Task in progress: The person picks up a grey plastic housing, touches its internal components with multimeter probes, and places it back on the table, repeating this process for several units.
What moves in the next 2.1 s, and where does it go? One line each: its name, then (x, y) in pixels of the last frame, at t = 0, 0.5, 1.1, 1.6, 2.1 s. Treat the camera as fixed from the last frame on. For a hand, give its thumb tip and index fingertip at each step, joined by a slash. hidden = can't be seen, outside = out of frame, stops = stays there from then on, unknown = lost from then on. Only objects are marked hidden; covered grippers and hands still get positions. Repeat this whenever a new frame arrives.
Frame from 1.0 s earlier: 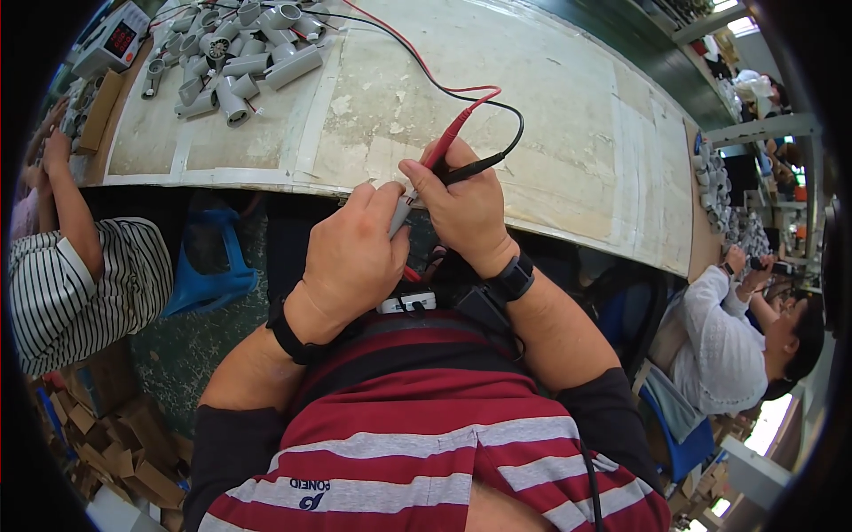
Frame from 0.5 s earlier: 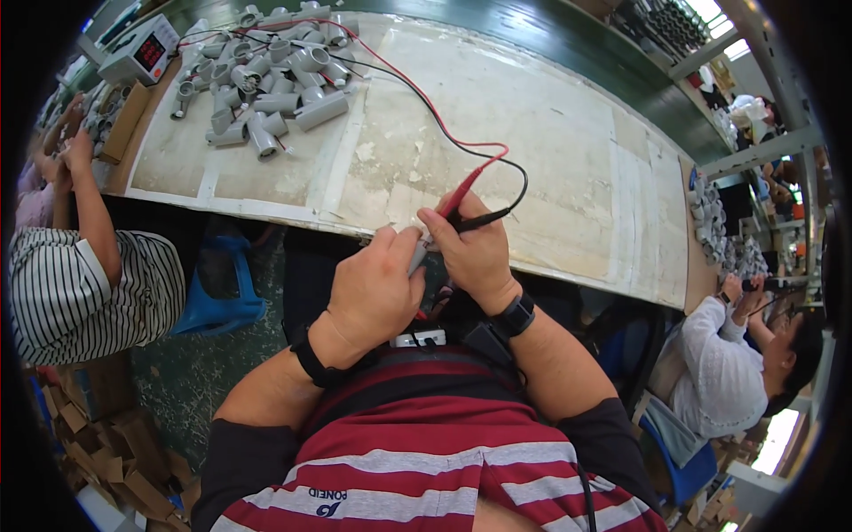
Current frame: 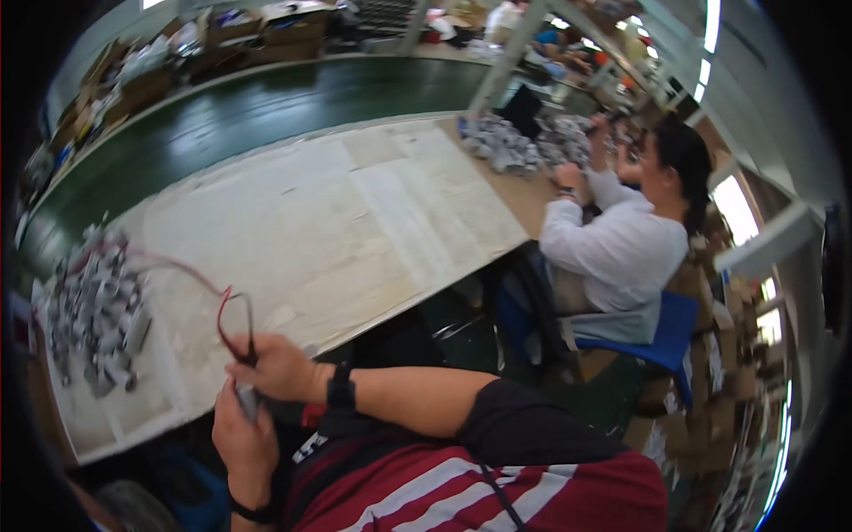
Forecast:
red and black test probes: (245, 355) (235, 352) (236, 351) (241, 349) (285, 281)
right hand: (233, 365)/(236, 354) (228, 361)/(234, 348) (230, 366)/(238, 355) (232, 364)/(241, 353) (259, 294)/(263, 300)

